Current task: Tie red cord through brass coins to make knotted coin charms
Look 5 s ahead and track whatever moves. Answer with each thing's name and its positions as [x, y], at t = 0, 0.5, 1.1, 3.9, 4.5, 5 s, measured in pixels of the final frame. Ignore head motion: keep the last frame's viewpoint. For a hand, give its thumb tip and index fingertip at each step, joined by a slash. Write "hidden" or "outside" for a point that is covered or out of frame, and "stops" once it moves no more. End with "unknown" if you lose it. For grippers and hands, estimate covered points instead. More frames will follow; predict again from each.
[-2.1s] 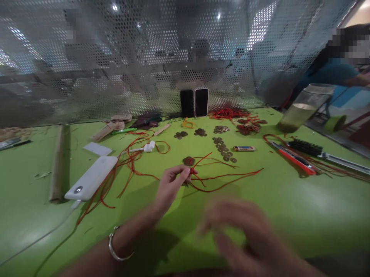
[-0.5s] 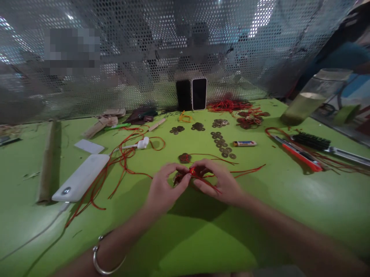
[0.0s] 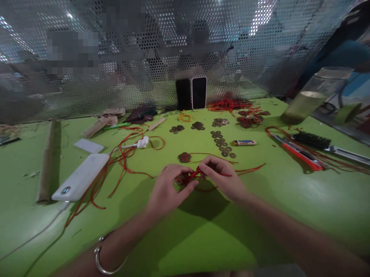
brass coin charm with red cord: [185, 178] [184, 177] [184, 174] [177, 176] [181, 180] [183, 177]
left hand: [197, 181]/[193, 174] [192, 178]/[192, 175] [189, 174]/[192, 177] [186, 173]/[187, 177] [186, 179]/[188, 183] [189, 176]/[190, 179]
right hand: [199, 166]/[200, 171] [200, 166]/[199, 172] [201, 170]/[190, 166] [196, 189]/[201, 203] [191, 180]/[191, 179] [191, 170]/[188, 169]

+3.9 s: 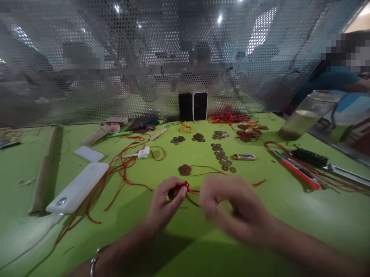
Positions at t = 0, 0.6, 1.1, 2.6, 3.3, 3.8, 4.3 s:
brass coin charm with red cord: [179, 190] [182, 195] [184, 191] [186, 192] [184, 190] [181, 189] [182, 187]
left hand: [187, 188]/[188, 192] [187, 193]/[189, 198] [190, 191]/[191, 194] [193, 191]/[192, 196] [191, 190]/[192, 188] [188, 188]/[188, 185] [185, 188]/[185, 184]
right hand: [199, 209]/[203, 224] [192, 195]/[192, 194] [193, 185]/[189, 184] [193, 181]/[194, 184] [190, 186]/[191, 189] [191, 184]/[191, 187] [193, 183]/[192, 187]

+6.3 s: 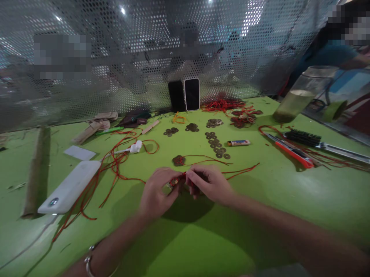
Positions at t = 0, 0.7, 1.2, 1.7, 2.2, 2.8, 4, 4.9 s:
left hand: [181, 181]/[185, 178] [181, 179]/[181, 177] [182, 182]/[183, 182] [183, 184]/[185, 183] [179, 178]/[180, 177] [169, 169]/[169, 166] [177, 173]/[177, 172] [183, 179]/[187, 188]
right hand: [185, 175]/[189, 187] [185, 177]/[180, 175] [187, 183]/[184, 182] [187, 180]/[184, 179] [189, 163]/[190, 174] [185, 185]/[194, 194] [183, 180]/[185, 186] [189, 177]/[183, 174]

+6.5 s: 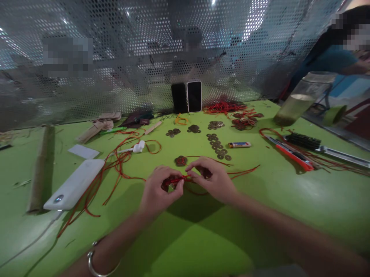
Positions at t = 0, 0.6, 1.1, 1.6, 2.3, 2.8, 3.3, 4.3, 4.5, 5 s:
left hand: [181, 181]/[182, 179] [186, 187]/[188, 185] [189, 186]/[189, 182] [184, 175]/[182, 174] [187, 179]/[185, 181] [184, 176]/[183, 177] [185, 176]/[184, 176] [182, 178]/[183, 180] [185, 180]/[187, 181] [189, 183]/[192, 179]
right hand: [188, 173]/[186, 171] [193, 176]/[192, 178] [189, 174]/[190, 177] [185, 177]/[193, 187] [188, 172]/[188, 173] [195, 161]/[196, 162] [186, 177]/[184, 171] [215, 157]/[206, 153] [197, 181]/[191, 176] [201, 177]/[202, 181]

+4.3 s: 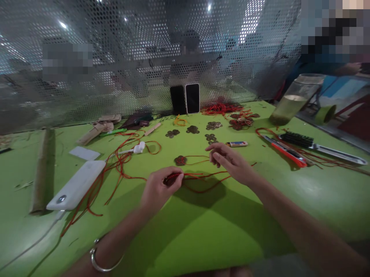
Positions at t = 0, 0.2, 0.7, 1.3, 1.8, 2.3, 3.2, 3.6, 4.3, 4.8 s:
brass coin charm with red cord: [172, 178] [175, 180] [177, 181] [193, 172] [194, 164] [202, 144] [201, 149] [202, 152] [202, 149] [214, 161]
red utility knife: [286, 152] [286, 152] [286, 152] [286, 152] [273, 146] [234, 158] [227, 170] [228, 172] [230, 173] [233, 177]
left hand: [182, 176]/[183, 178] [185, 178]/[186, 179] [189, 181]/[191, 177] [209, 170]/[206, 174] [214, 163]/[210, 164] [221, 139]/[217, 143] [216, 146]/[213, 152] [216, 149]/[213, 155] [214, 145]/[215, 143] [215, 155]/[214, 157]
right hand: [212, 155]/[205, 151] [196, 178]/[190, 174] [200, 174]/[201, 179] [243, 150]/[236, 144] [271, 152]/[277, 148] [221, 138]/[216, 139] [215, 147]/[211, 150] [221, 143]/[213, 151] [219, 146]/[215, 145] [218, 154]/[213, 147]

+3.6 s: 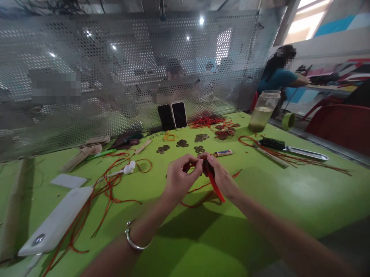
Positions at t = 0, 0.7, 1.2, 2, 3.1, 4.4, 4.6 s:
brass coin charm with red cord: [190, 166] [190, 164] [201, 174] [201, 183] [211, 183] [230, 135] hidden
red utility knife: [214, 183] [216, 185] [218, 188] [219, 192] [229, 190] hidden hidden
left hand: [202, 162]/[201, 168] [199, 159]/[201, 157] [201, 168]/[202, 170] [203, 177]/[203, 182] [205, 182]/[206, 183] [192, 165]/[197, 162] [191, 168]/[199, 164]
right hand: [206, 156]/[200, 164] [204, 160]/[202, 159] [203, 167]/[199, 161] [199, 176]/[191, 168] [215, 178]/[195, 168] [225, 137]/[224, 136] [236, 138]/[237, 137]

